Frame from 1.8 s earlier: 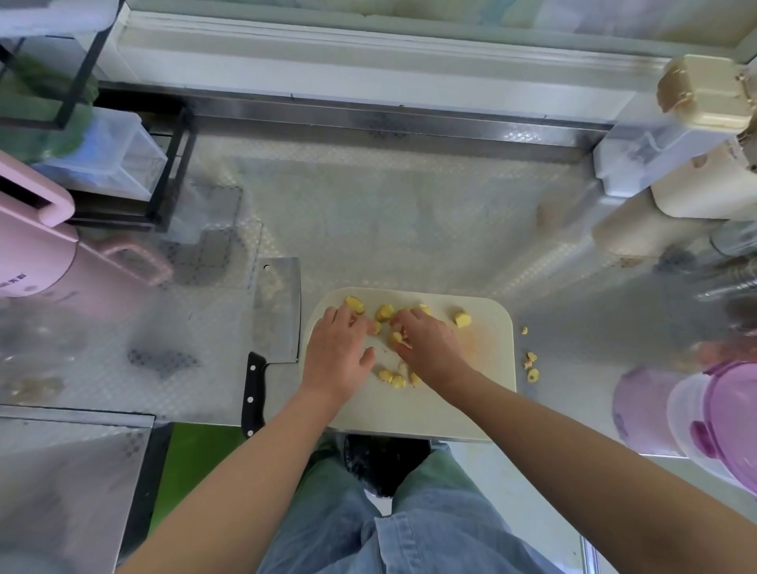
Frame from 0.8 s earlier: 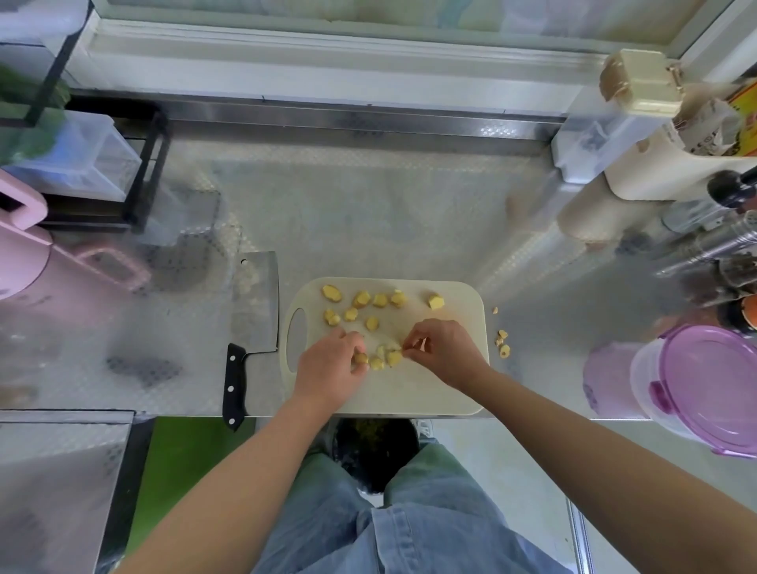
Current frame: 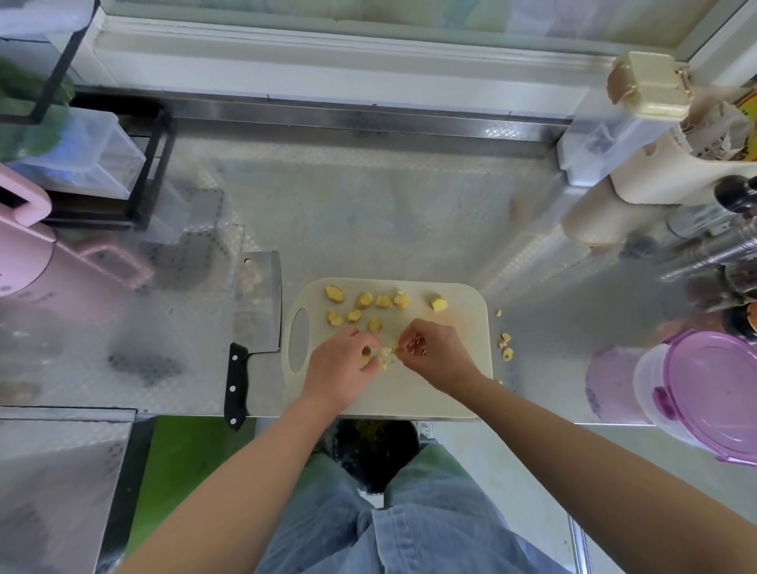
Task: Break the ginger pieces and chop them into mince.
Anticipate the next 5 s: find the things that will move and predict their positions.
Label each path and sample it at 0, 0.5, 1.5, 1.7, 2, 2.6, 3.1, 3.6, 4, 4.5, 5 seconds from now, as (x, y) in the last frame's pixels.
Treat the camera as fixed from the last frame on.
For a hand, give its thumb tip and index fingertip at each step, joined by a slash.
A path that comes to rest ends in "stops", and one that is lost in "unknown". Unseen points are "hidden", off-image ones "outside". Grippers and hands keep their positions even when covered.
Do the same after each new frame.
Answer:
small peeled ginger piece: (396, 350) (400, 332) (393, 334) (402, 318) (391, 317) stops
knobby ginger piece: hidden hidden hidden (412, 346) (412, 346) (412, 346) (410, 346) (409, 344) (407, 341) (409, 337) (404, 314)
left hand: (379, 353)/(379, 345) (393, 332)/(396, 331) (392, 339)/(389, 337) (372, 331)/(372, 319) (367, 332)/(366, 319) (368, 331)/(363, 318) (387, 351)/(384, 345) (387, 340)/(387, 337) (379, 342)/(381, 337) (371, 333)/(374, 327) (382, 321)/(385, 316)
right hand: (403, 353)/(404, 347) (403, 340)/(406, 329) (398, 342)/(399, 333) (406, 322)/(410, 318) (402, 322)/(400, 318) (404, 303)/(406, 306) (411, 351)/(416, 344) (412, 347)/(411, 339) (409, 349)/(407, 337) (409, 345)/(411, 335) (409, 316)/(405, 311)

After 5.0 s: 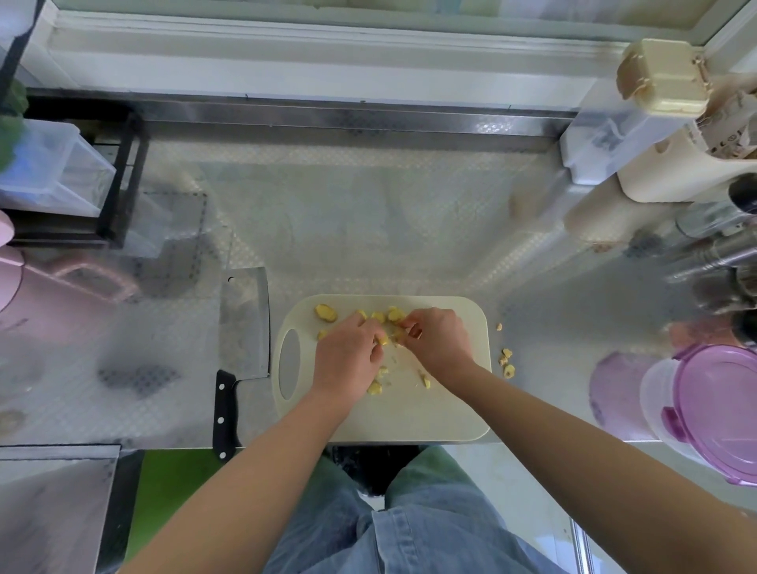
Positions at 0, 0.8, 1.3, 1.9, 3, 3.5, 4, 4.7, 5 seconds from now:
small ginger nub: hidden hidden (357, 387) (353, 388) (354, 376) (375, 364) (415, 338) hidden hidden
left hand: (377, 342)/(380, 336) (376, 351)/(377, 345) (356, 394)/(357, 376) (353, 392)/(351, 384) (356, 379)/(353, 369) (377, 365)/(375, 358) (406, 348)/(413, 337) (372, 341)/(369, 333) (364, 340)/(365, 334)
right hand: (406, 334)/(401, 328) (400, 348)/(402, 333) (435, 378)/(420, 374) (394, 389)/(394, 381) (375, 385)/(373, 384) (425, 351)/(429, 341) (435, 348)/(441, 340) (416, 341)/(417, 334) (415, 337)/(413, 332)

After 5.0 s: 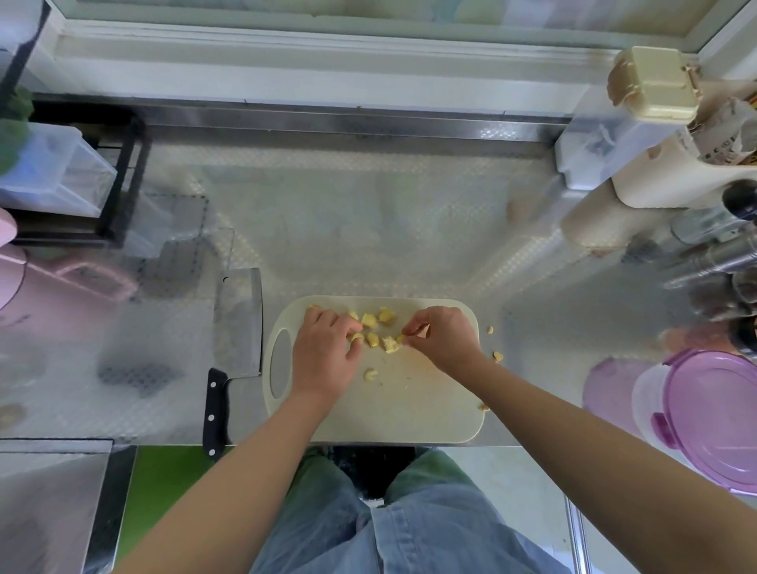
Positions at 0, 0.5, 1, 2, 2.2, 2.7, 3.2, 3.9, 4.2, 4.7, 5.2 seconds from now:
left hand: (355, 341)/(356, 335) (362, 355)/(362, 348) (368, 380)/(367, 383) (341, 312)/(344, 313) (347, 312)/(346, 312) (344, 307)/(342, 307) (343, 328)/(343, 319) (340, 317)/(340, 312) (341, 319)/(341, 315) (313, 309)/(315, 304) (226, 380)/(209, 361)
right hand: (406, 338)/(404, 334) (403, 339)/(401, 330) (403, 345)/(406, 331) (398, 319)/(389, 318) (397, 321)/(390, 320) (368, 331)/(351, 315) (376, 318)/(365, 315) (350, 310)/(346, 303) (346, 310)/(345, 306) (351, 303)/(350, 304) (343, 319)/(338, 323)

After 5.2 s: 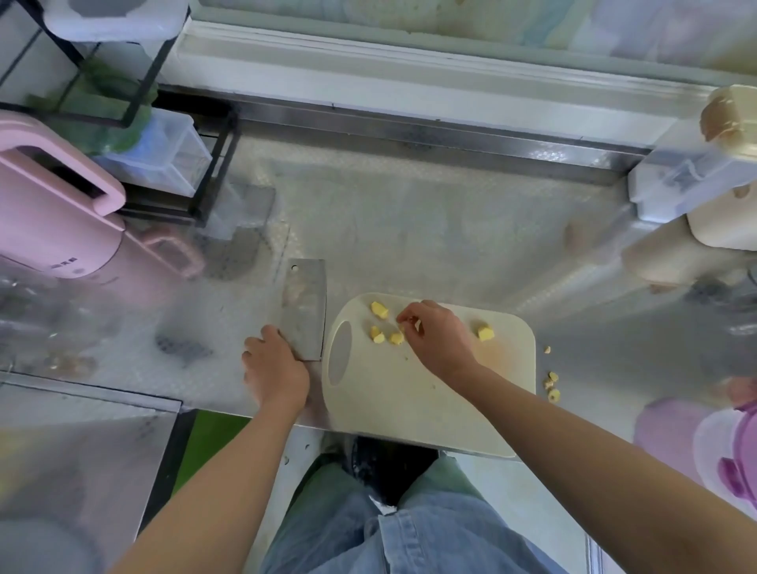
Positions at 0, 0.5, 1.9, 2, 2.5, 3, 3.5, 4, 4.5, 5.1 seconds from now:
cleaver with black handle: (297, 335) (389, 295) (525, 348) (522, 349) (503, 392) (473, 409) (455, 412) (452, 409) (445, 401) (433, 394)
large peeled ginger chunk: (485, 333) (485, 333) (497, 336) (487, 347) (443, 396) (429, 393) (419, 399) stops
left hand: (288, 361)/(274, 341) (380, 327)/(386, 317) (494, 337)/(495, 334) (492, 350)/(488, 344) (448, 399)/(439, 400) (433, 385)/(426, 389) (414, 390)/(407, 391) (418, 396)/(418, 398) stops
right hand: (406, 319)/(399, 321) (405, 321)/(389, 321) (541, 345)/(539, 357) (538, 349)/(539, 364) (508, 405)/(518, 419) (488, 429)/(502, 437) (474, 427)/(482, 426) (472, 422)/(481, 429) (463, 413)/(469, 421) (450, 412)/(453, 415)

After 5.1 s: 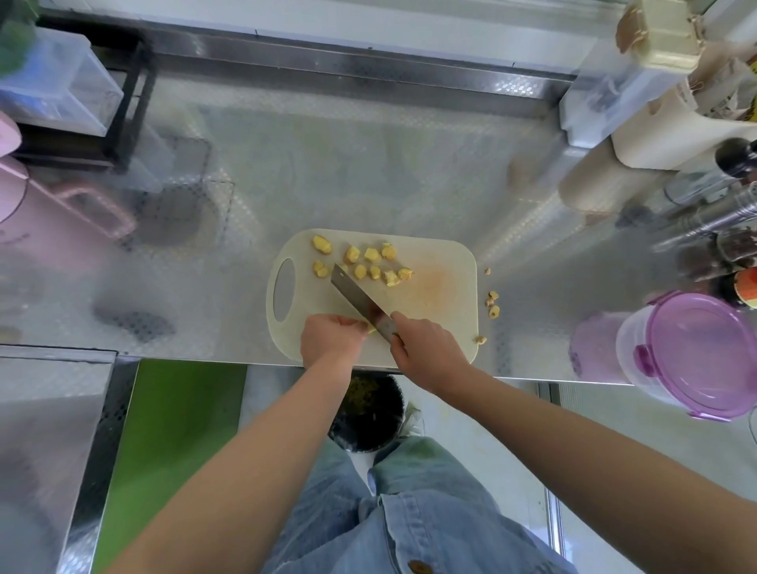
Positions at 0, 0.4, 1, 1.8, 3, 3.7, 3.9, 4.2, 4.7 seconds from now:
right hand: (395, 333)/(399, 336) (400, 328)/(405, 331) (394, 324)/(397, 329) (391, 326)/(394, 330) (388, 324)/(397, 331) (381, 327)/(387, 333) (389, 323)/(395, 328) (387, 327)/(393, 333) (392, 336)/(400, 343)

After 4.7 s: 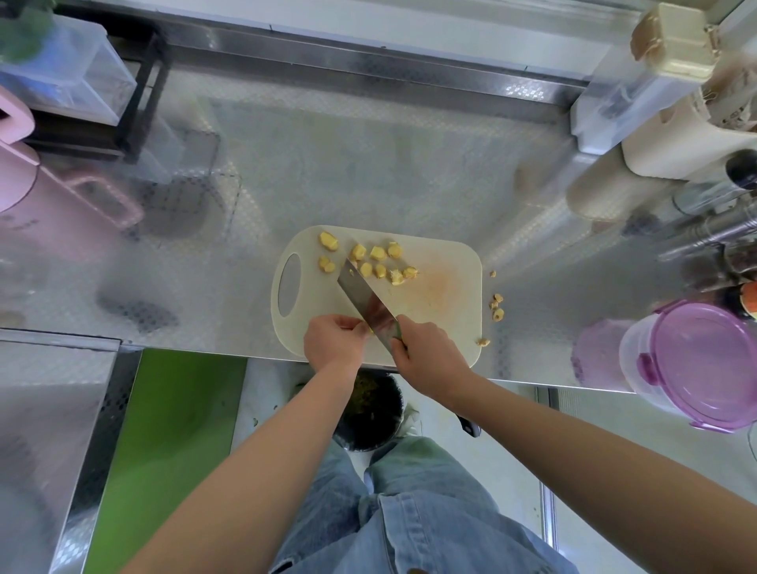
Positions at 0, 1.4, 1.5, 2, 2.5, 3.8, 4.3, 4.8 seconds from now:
cleaver with black handle: (382, 322) (459, 348) (468, 344) (464, 309) (462, 305) (408, 334) (406, 328) (399, 328)
small peeled ginger piece: (410, 272) (410, 272) (410, 272) (410, 272) (412, 271) (384, 330) stops
left hand: (365, 323)/(368, 324) (380, 318)/(380, 320) (381, 314)/(383, 316) (402, 256)/(400, 252) (412, 265)/(408, 260) (381, 323)/(381, 334) stops
right hand: (395, 335)/(403, 342) (471, 360)/(476, 369) (477, 352)/(481, 361) (470, 316)/(473, 326) (469, 310)/(469, 317) (423, 346)/(432, 356) (422, 337)/(429, 345) (419, 340)/(422, 345)

